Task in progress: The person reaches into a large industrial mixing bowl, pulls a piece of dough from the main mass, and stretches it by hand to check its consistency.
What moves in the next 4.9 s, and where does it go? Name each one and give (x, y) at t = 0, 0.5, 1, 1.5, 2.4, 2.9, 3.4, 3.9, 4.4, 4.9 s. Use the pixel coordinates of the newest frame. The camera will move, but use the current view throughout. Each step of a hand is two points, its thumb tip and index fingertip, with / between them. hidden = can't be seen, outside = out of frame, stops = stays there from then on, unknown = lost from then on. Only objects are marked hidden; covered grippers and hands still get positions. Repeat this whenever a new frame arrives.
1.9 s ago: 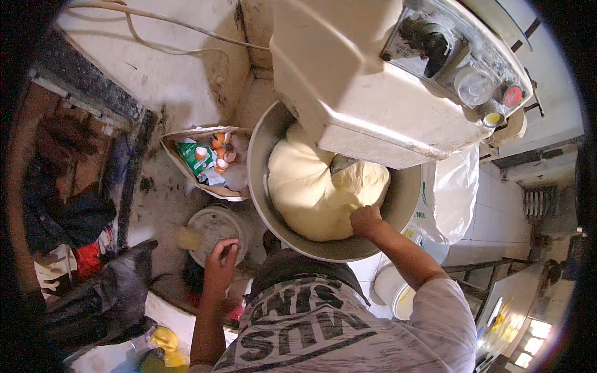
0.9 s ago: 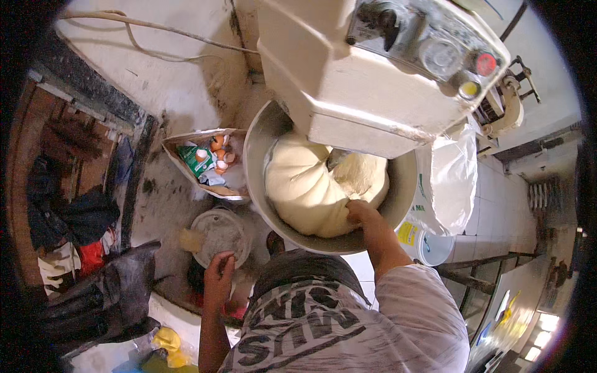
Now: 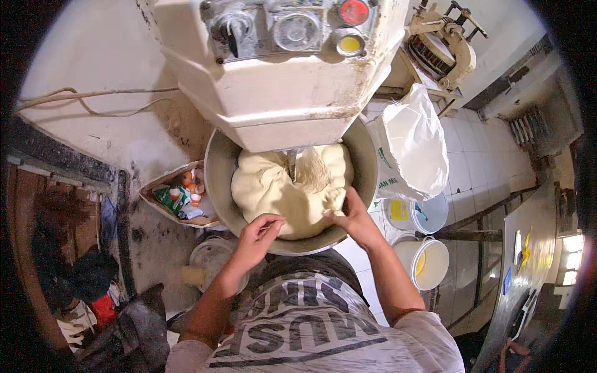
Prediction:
small piece of pale dough: (334, 205) (253, 208) (284, 211) (272, 216) (250, 200) (260, 203) (269, 200) (266, 204) (261, 204) (270, 208)
left hand: (280, 225)/(283, 220) (238, 193)/(247, 190) (288, 219)/(288, 205) (279, 221)/(278, 209) (249, 189)/(255, 191) (262, 205)/(262, 195) (266, 205)/(271, 190) (265, 211)/(271, 196) (266, 213)/(269, 197) (274, 217)/(275, 199)
right hand: (328, 216)/(332, 190) (299, 200)/(286, 199) (285, 217)/(290, 172) (280, 223)/(289, 169) (293, 228)/(280, 192) (300, 225)/(276, 203) (300, 236)/(293, 229) (298, 235)/(291, 232) (307, 233)/(304, 230) (306, 233)/(299, 233)

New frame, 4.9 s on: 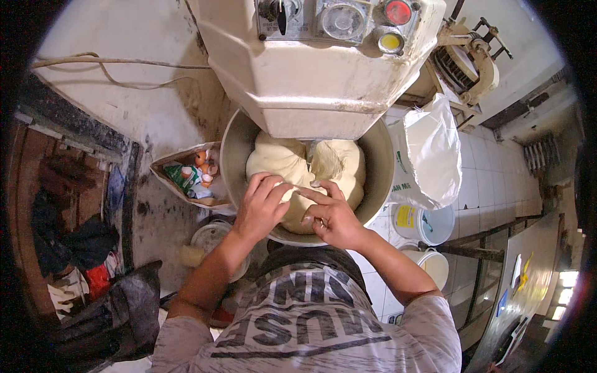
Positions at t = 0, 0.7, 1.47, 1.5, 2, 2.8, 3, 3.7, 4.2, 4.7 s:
small piece of pale dough: (285, 194) (285, 199) (299, 196) (295, 196) (281, 188) (291, 186) (311, 198) (284, 190) (308, 195) (304, 196)
left hand: (287, 203)/(291, 185) (290, 204)/(292, 192) (306, 197)/(309, 189) (304, 196)/(307, 189) (289, 185)/(290, 180) (294, 191)/(299, 178) (308, 205)/(313, 191) (294, 186)/(293, 182) (297, 192)/(302, 188) (281, 182)/(309, 190)
right hand: (318, 224)/(311, 222) (333, 206)/(329, 162) (379, 171)/(348, 154) (380, 171)/(348, 154) (375, 173)/(337, 160) (366, 172)/(319, 168) (360, 172)/(315, 170) (362, 175)/(338, 165) (310, 191)/(307, 184) (316, 192)/(317, 175)

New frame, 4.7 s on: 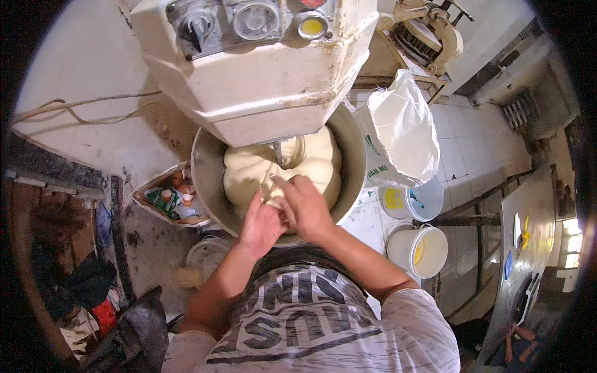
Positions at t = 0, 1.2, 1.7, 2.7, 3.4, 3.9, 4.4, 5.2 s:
small piece of pale dough: (277, 199) (299, 172) (286, 183) (259, 207) (264, 198) (255, 205) (265, 208) (270, 198)
left hand: (253, 189)/(283, 191) (255, 195)/(283, 195) (275, 200)/(291, 201) (260, 212)/(253, 199) (249, 200)/(259, 193) (260, 213)/(253, 188) (238, 198)/(247, 199) (244, 198)/(257, 191)
right hand: (286, 193)/(285, 176) (292, 172)/(300, 176) (284, 185)/(292, 191) (267, 197)/(267, 180) (275, 193)/(270, 195) (283, 187)/(276, 182) (278, 182)/(269, 184) (292, 177)/(273, 177)

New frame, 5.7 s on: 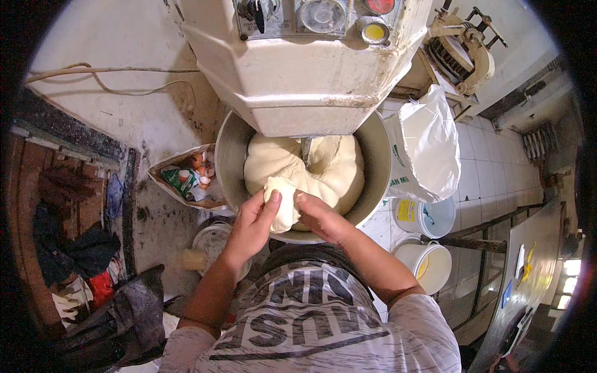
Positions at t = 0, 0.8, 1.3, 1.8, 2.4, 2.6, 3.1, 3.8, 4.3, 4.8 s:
small piece of pale dough: (282, 203) (291, 202) (287, 207) (289, 199) (290, 213) (286, 208) (290, 207) (288, 207) (391, 237) hidden
left hand: (275, 192)/(285, 192) (262, 197)/(275, 192) (284, 202)/(285, 193) (257, 185)/(270, 180) (282, 207)/(290, 194) (263, 191)/(281, 189) (263, 195)/(278, 188) (272, 198)/(287, 197) (226, 210)/(231, 200) (218, 246)/(225, 241)
right hand: (299, 192)/(283, 191) (311, 176)/(295, 183) (290, 203)/(282, 198) (308, 177)/(291, 177) (305, 185)/(282, 194) (310, 177)/(293, 184) (306, 177)/(289, 187) (297, 211)/(294, 183) (379, 215)/(353, 205) (291, 197)/(291, 175)

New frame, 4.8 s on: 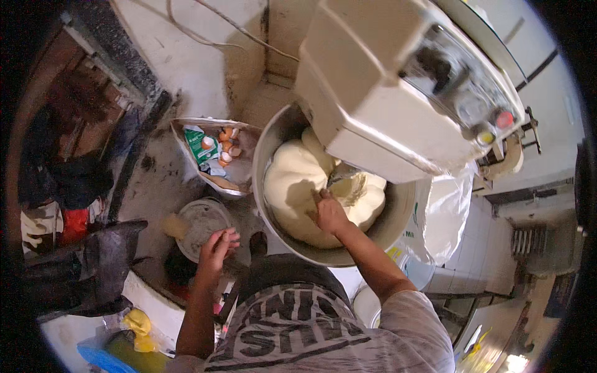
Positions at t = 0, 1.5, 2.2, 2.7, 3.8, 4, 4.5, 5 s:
left hand: (227, 236)/(233, 231) (211, 243)/(216, 240) (205, 243)/(211, 240) (207, 252)/(211, 248) (202, 244)/(207, 240) (207, 245)/(212, 243) (230, 227)/(229, 220) (306, 218)/(316, 198)
right hand: (308, 211)/(316, 191) (293, 207)/(311, 193) (315, 213)/(322, 196) (314, 232)/(304, 217) (286, 215)/(301, 204) (309, 220)/(309, 218) (316, 207)/(321, 207) (356, 241)/(360, 229)

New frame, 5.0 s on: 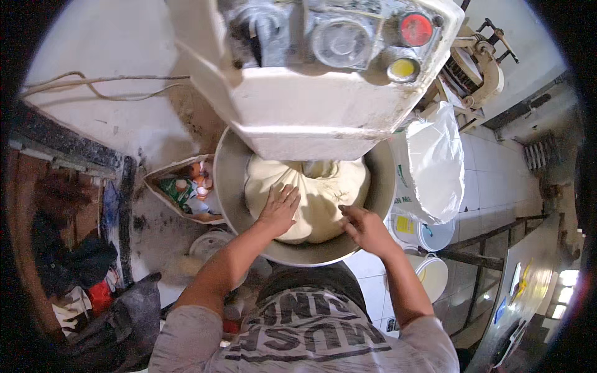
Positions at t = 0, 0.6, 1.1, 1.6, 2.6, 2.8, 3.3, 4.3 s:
left hand: (293, 221)/(296, 198) (322, 246)/(314, 225) (218, 274)/(223, 266) (213, 277)/(219, 272) (221, 268)/(225, 260) (220, 272)/(224, 265) (225, 272)/(229, 265) (224, 282)/(227, 276)
right hand: (343, 230)/(345, 216) (321, 218)/(323, 200) (316, 233)/(317, 208) (305, 208)/(304, 188) (302, 213)/(306, 202) (308, 210)/(310, 208) (291, 213)/(298, 192) (294, 202)/(296, 204)

